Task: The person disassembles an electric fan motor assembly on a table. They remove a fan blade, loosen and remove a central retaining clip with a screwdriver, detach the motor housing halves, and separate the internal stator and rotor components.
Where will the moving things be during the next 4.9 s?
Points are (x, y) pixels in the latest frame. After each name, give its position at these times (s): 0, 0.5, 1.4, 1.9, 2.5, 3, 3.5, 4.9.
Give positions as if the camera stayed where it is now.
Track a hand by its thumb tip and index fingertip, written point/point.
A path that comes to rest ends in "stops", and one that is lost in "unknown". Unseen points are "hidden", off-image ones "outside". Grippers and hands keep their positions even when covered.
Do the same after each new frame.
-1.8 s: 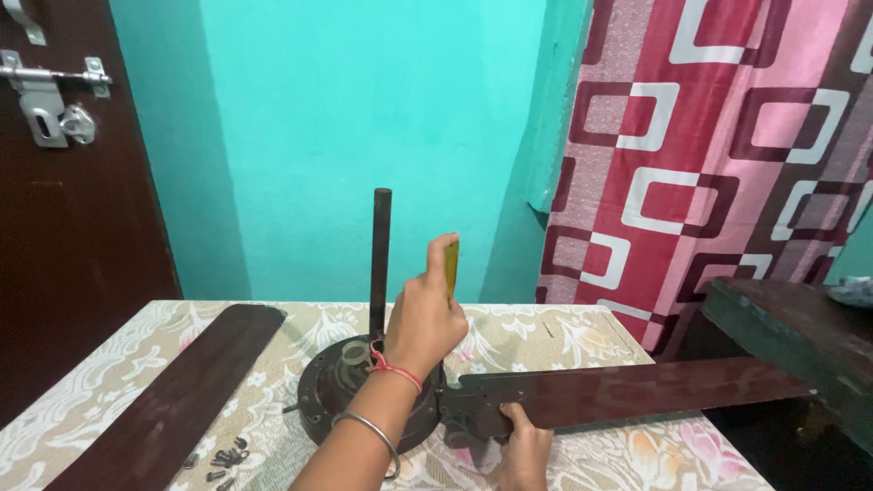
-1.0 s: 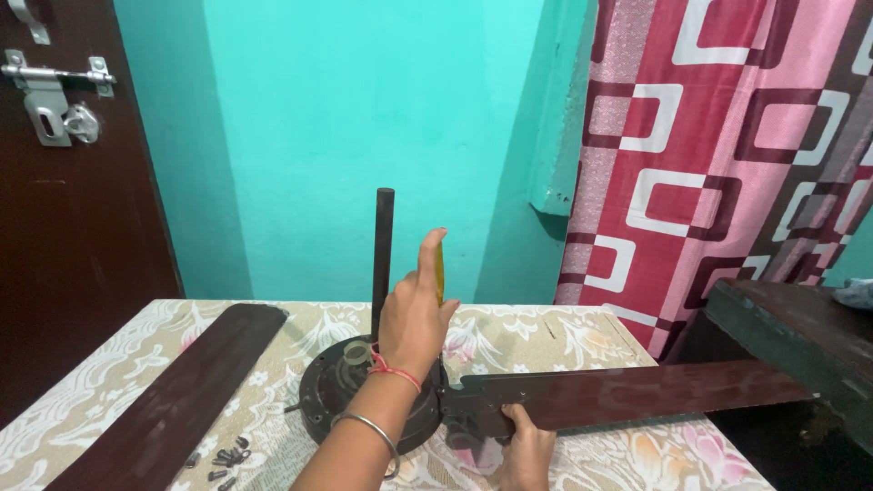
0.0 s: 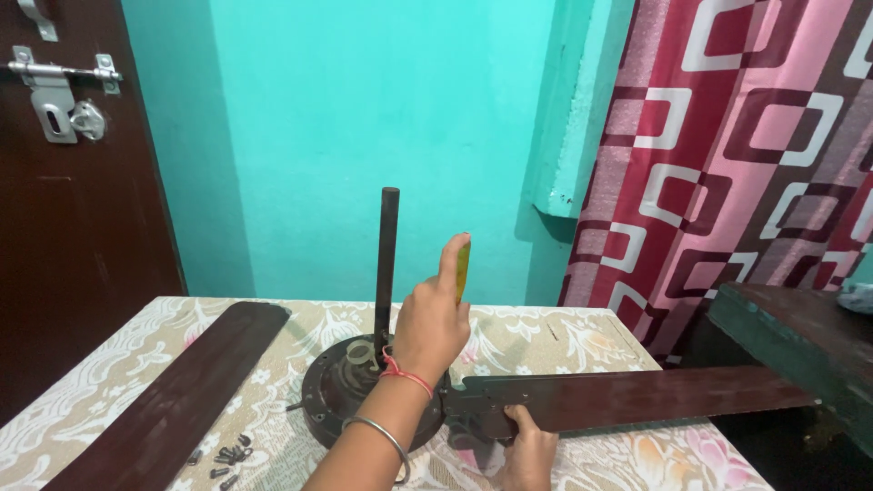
left hand: (463, 304)/(461, 232) (452, 304)/(458, 231) (468, 308)/(461, 230) (461, 306)/(458, 229) (459, 298)/(445, 221) (458, 302)/(448, 225) (465, 302)/(453, 228) (465, 303)/(445, 225)

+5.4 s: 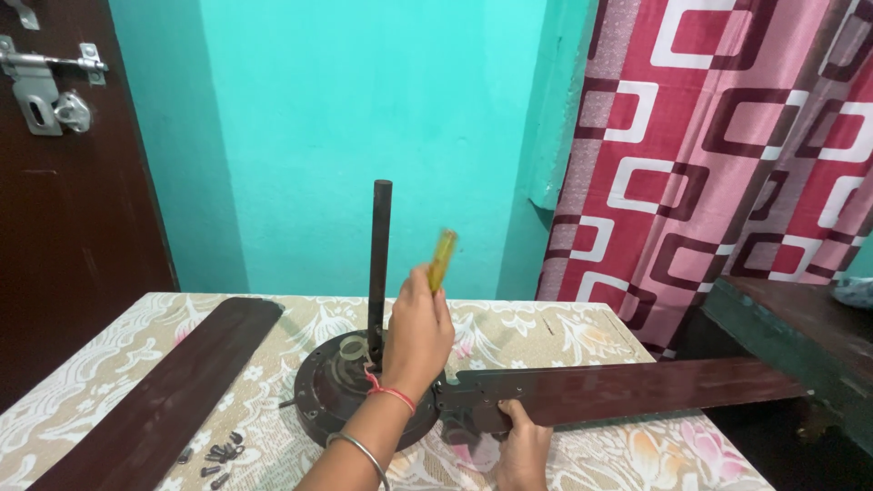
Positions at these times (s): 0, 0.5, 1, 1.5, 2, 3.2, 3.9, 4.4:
yellow-handled screwdriver: (439, 269) (458, 371) (311, 345) (249, 384) (203, 436) stops
dark brown fan blade: (625, 389) (625, 390) (617, 390) (601, 392) (595, 384) (446, 369) (420, 268) (170, 296)
left hand: (442, 289)/(429, 266) (432, 383)/(439, 381) (327, 356)/(328, 339) (270, 407)/(256, 417) (297, 378)/(290, 376) (419, 426)/(392, 367) (338, 362)/(335, 322) (86, 338)/(76, 311)
right hand: (504, 402)/(512, 389) (507, 403)/(515, 400) (509, 405)/(507, 409) (513, 408)/(520, 395) (513, 406)/(515, 400) (449, 407)/(452, 397) (394, 384)/(453, 328) (184, 386)/(253, 320)

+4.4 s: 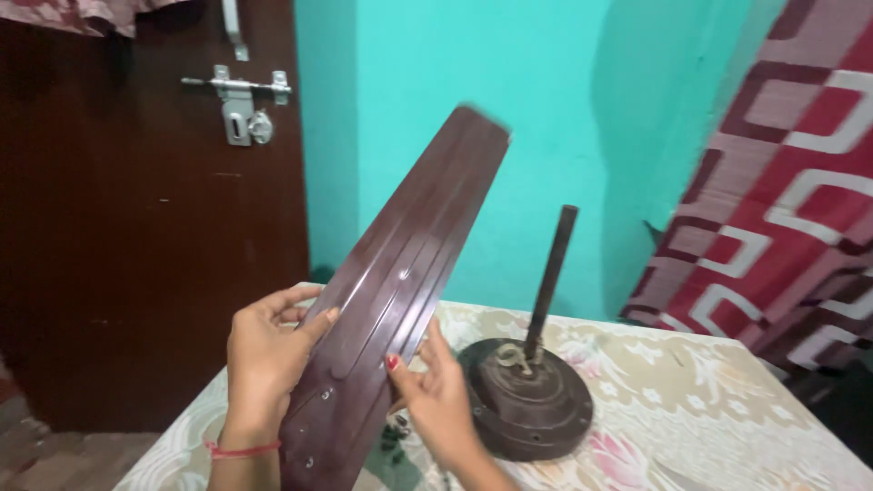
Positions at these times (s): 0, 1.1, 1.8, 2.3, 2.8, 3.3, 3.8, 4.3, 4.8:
yellow-handled screwdriver: (454, 410) (454, 410) (454, 410) (454, 410) (454, 410) (454, 410) (454, 410) (454, 410) (422, 408)
dark brown fan blade: (396, 286) (331, 378) stops
left hand: (336, 315)/(322, 292) (379, 348)/(379, 342) (458, 385)/(448, 364) (489, 406)/(444, 391) (498, 434)/(452, 424) (470, 400)/(450, 386) (470, 391)/(456, 379) (481, 410)/(448, 392) (480, 409)/(448, 385)
right hand: (395, 364)/(436, 313) (391, 422)/(389, 382) (560, 419)/(595, 403) (581, 412)/(588, 398) (587, 407)/(583, 396) (595, 411)/(605, 401) (580, 429)/(612, 420) (577, 411)/(598, 384) (442, 428)/(437, 435)

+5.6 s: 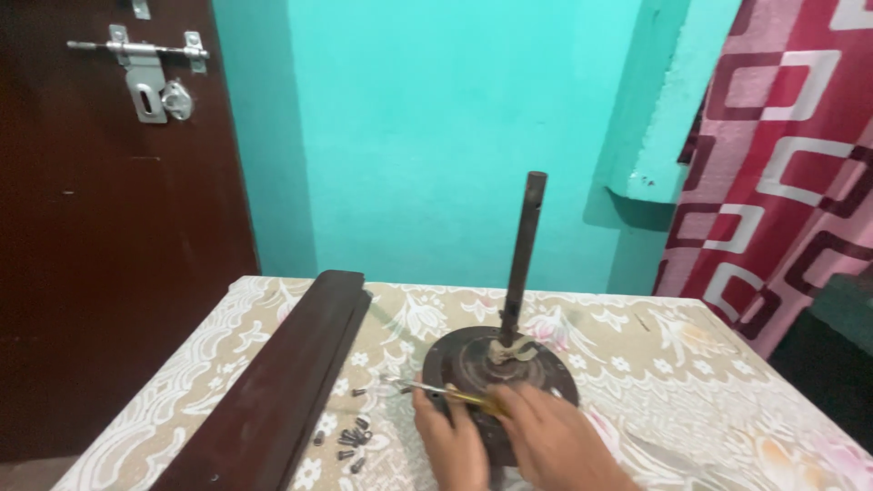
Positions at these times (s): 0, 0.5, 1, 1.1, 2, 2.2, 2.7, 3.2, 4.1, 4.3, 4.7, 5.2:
yellow-handled screwdriver: (467, 398) (610, 401) (594, 367) (616, 382) (579, 442) (584, 443) (581, 444) (574, 444) (571, 435) (563, 435) (568, 437) (572, 435)
right hand: (508, 425)/(500, 388) (577, 407)/(591, 412) (573, 371)/(573, 377) (586, 387)/(588, 389) (572, 466)/(568, 429) (571, 461)/(570, 423) (570, 458)/(575, 429) (564, 458)/(566, 432) (565, 455)/(562, 421) (576, 447)/(569, 433) (582, 459)/(567, 444) (581, 455)/(577, 443)

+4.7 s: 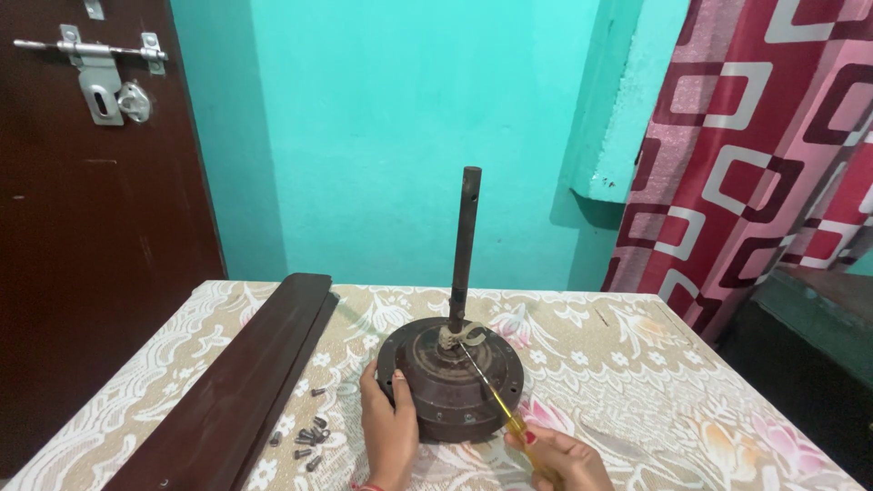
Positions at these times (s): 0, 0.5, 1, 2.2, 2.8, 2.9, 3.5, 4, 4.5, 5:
yellow-handled screwdriver: (511, 420) (517, 418) (529, 389) (521, 407) stops
left hand: (395, 372)/(376, 364) (397, 368)/(384, 368) (474, 406)/(372, 380) (465, 424)/(405, 341) (468, 426)/(409, 340) (471, 429)/(416, 343) (478, 426)/(439, 355) stops
right hand: (533, 443)/(520, 431) (534, 440)/(531, 429) (548, 403)/(537, 402) (538, 433)/(537, 399) (536, 434)/(540, 399) (539, 432)/(537, 406) (541, 429)/(537, 413) (542, 433)/(541, 408) (539, 428)/(541, 402) (540, 432)/(541, 401)

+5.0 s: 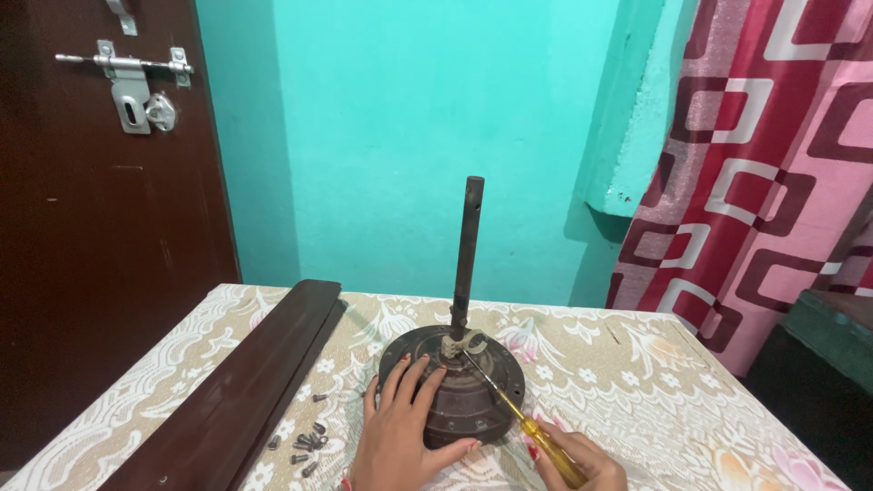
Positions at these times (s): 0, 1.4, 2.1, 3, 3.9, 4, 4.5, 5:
left hand: (474, 442)/(437, 370) (441, 351)/(435, 326) stops
right hand: (541, 453)/(543, 420) (533, 461)/(524, 433) (537, 440)/(524, 421) (533, 445)/(525, 422) (531, 452)/(524, 428) (533, 452)/(526, 428) (534, 451)/(531, 423) (537, 446)/(537, 426)

